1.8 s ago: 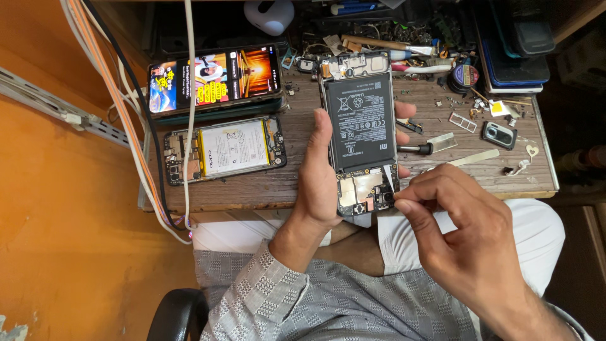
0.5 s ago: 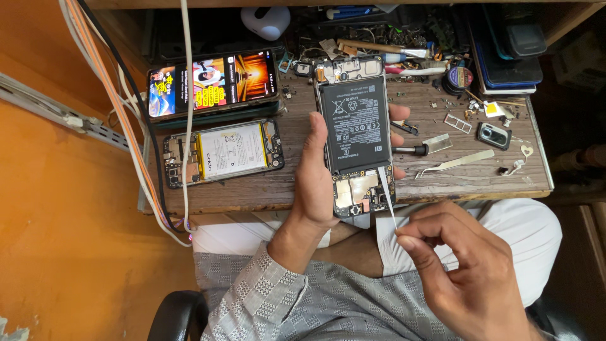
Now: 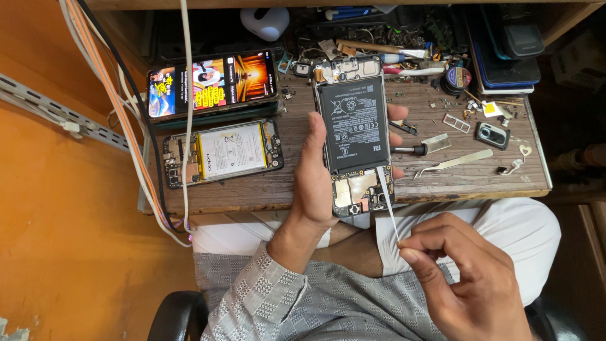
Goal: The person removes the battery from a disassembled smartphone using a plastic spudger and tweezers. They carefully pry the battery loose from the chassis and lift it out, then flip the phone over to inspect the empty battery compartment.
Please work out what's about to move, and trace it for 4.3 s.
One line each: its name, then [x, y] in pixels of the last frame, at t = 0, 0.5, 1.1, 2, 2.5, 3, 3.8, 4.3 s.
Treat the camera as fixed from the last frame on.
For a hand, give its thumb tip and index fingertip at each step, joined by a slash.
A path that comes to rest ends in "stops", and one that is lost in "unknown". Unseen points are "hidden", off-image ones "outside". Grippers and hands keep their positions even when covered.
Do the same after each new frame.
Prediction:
white stretchy adhesive strip: [390, 206] [391, 211] [392, 218] [392, 225] [393, 229] [398, 235] [390, 169] [379, 161]
right hand: [405, 253]/[409, 249] [406, 263]/[411, 262] [409, 282]/[416, 282] [411, 292]/[412, 294] [417, 305]/[417, 304] [427, 316]/[428, 314] [420, 181]/[423, 173] [383, 177]/[389, 167]

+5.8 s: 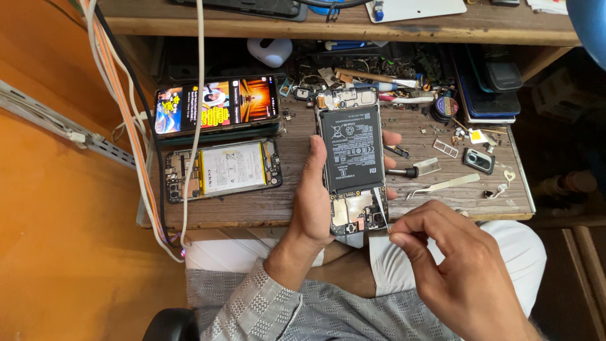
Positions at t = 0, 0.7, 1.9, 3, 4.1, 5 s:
white stretchy adhesive strip: [383, 208] [384, 222] [385, 239] [387, 253] [389, 265] [388, 268]
right hand: [399, 242]/[405, 236] [400, 264]/[405, 261] [402, 304]/[412, 302] [408, 328]/[415, 328] [411, 332]/outside outside

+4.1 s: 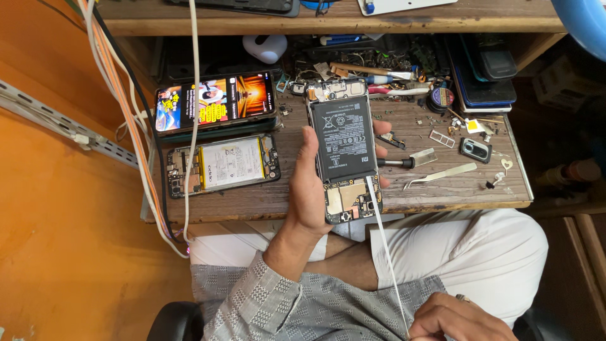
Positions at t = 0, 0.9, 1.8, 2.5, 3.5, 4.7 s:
white stretchy adhesive strip: [388, 256] [387, 258] [377, 165] [374, 185] [372, 201] [389, 229]
right hand: [410, 320]/[427, 340] outside [383, 191]/[379, 166] [389, 202]/[390, 198] [389, 234]/[394, 227] [408, 287]/[416, 286]

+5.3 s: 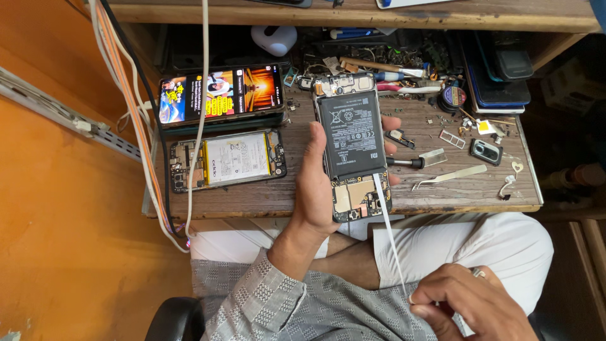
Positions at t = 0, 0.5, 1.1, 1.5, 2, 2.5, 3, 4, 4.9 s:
opened smartphone chassis: [352, 148] [353, 147] [348, 144] [349, 147] [352, 145] [355, 144] [356, 145] [358, 146] [365, 149]
black phone battery: [351, 134] [351, 134] [344, 132] [345, 135] [348, 135] [348, 136] [350, 137] [358, 138] [366, 140]
white stretchy adhesive strip: [391, 235] [394, 242] [445, 333] [558, 274] [558, 202] [530, 187] [520, 185] stops
left hand: [309, 122]/[379, 113] [309, 120]/[376, 109] [303, 120]/[365, 101] [304, 123]/[366, 106] [310, 123]/[369, 102] [313, 121]/[369, 102] [314, 123]/[371, 103] [311, 127]/[386, 118] [325, 122]/[387, 118]
right hand: [417, 307]/[421, 303] [419, 315]/[430, 314] [441, 328]/[441, 328] [553, 266]/[550, 258] [577, 197]/[590, 201] [542, 185]/[550, 178] [544, 197]/[532, 175] [385, 182]/[391, 146] [379, 183]/[392, 113]

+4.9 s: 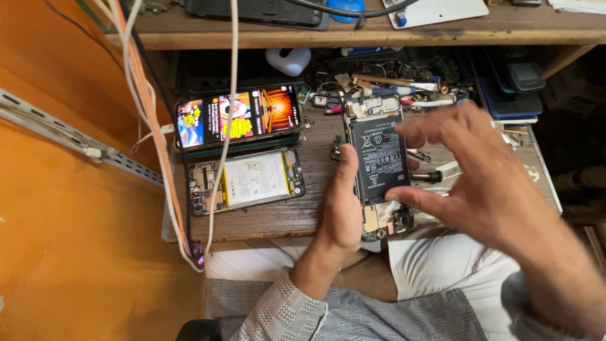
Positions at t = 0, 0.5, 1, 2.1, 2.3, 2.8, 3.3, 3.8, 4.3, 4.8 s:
opened smartphone chassis: [379, 168] [385, 173] [376, 172] [338, 238] [378, 278] [464, 302] outside outside outside outside
black phone battery: [379, 158] [390, 167] [519, 146] [387, 204] [371, 211] stops
left hand: [340, 142]/[400, 137] [351, 147]/[406, 153] [334, 143]/[397, 130] [287, 210]/[363, 194] [341, 238]/[409, 246] [330, 233]/[430, 266] outside outside outside outside
right hand: [395, 203]/[408, 135] [400, 205]/[412, 117] [505, 159]/[523, 128] [394, 246]/[376, 233] [468, 238]/[461, 198] [552, 337]/[533, 301] outside outside outside outside

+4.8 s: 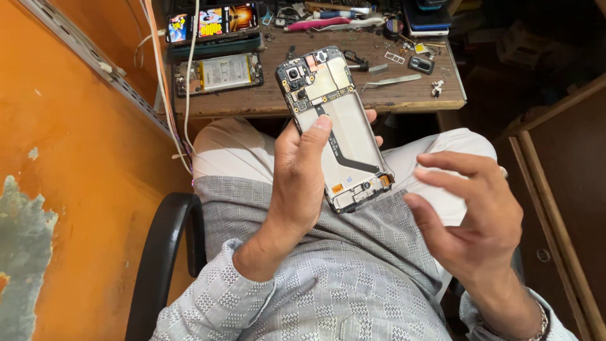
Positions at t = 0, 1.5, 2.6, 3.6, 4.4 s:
opened smartphone chassis: [334, 130] [328, 140] [331, 144] [337, 150] [327, 149]
left hand: [322, 119]/[352, 102] [319, 131]/[349, 123] [322, 141]/[347, 125] [328, 153]/[356, 136] [315, 151]/[346, 136]
right hand: [402, 193]/[421, 170] [389, 205]/[382, 187] [381, 198]/[373, 198] [386, 201]/[375, 196] [382, 201]/[377, 189]

